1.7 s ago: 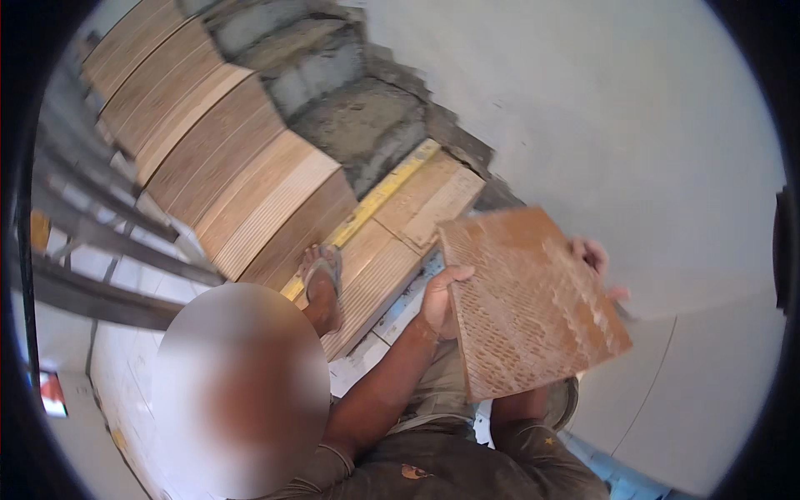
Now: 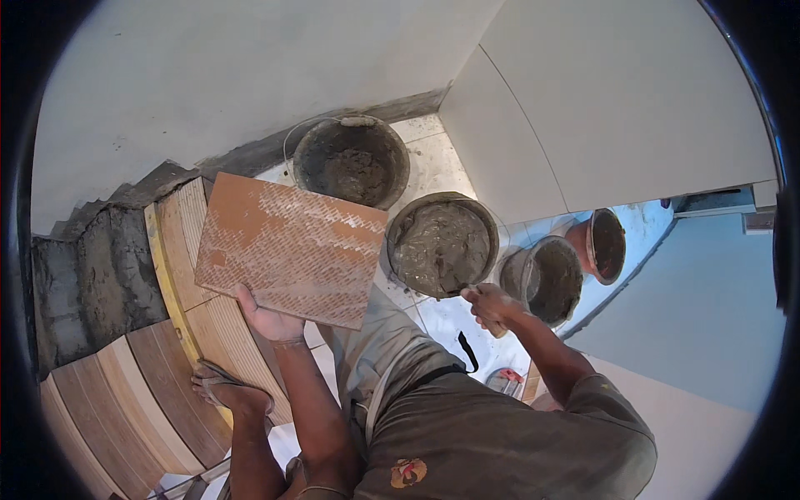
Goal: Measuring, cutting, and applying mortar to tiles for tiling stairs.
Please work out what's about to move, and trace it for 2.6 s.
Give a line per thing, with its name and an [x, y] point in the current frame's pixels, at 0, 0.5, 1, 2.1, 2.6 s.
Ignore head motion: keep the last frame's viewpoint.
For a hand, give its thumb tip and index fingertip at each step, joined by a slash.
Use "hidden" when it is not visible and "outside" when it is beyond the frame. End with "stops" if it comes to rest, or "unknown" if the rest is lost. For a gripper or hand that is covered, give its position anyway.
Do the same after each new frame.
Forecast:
brown ceramic tile with textured back: [291, 249] [240, 202] [225, 203] [332, 172] [310, 214]
wooden-handled trowel: [472, 296] [486, 280] hidden [461, 265] [434, 249]
left hand: [237, 289]/[255, 254] [189, 275]/[194, 237] [189, 241]/[196, 180] [251, 256]/[262, 185] [254, 279]/[255, 228]
right hand: [462, 295]/[471, 305] [477, 284]/[486, 288] [509, 266]/[497, 249] [462, 279]/[469, 274] [429, 260]/[439, 257]

